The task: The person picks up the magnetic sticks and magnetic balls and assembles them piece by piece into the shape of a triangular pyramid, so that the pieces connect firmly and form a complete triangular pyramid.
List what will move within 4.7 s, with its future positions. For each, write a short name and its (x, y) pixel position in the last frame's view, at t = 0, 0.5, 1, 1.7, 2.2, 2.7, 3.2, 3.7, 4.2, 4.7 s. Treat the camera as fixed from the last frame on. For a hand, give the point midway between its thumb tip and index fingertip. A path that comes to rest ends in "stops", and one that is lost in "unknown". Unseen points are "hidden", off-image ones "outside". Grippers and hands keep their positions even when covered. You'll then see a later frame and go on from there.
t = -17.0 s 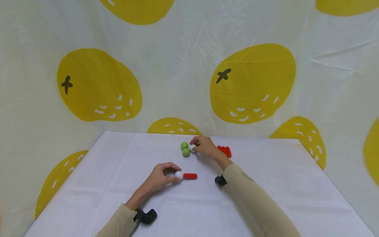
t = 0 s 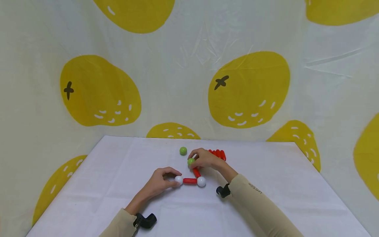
right hand: (192, 165) (192, 165) (193, 165) (195, 162) (201, 158) (211, 155) (222, 153) (230, 154) stops

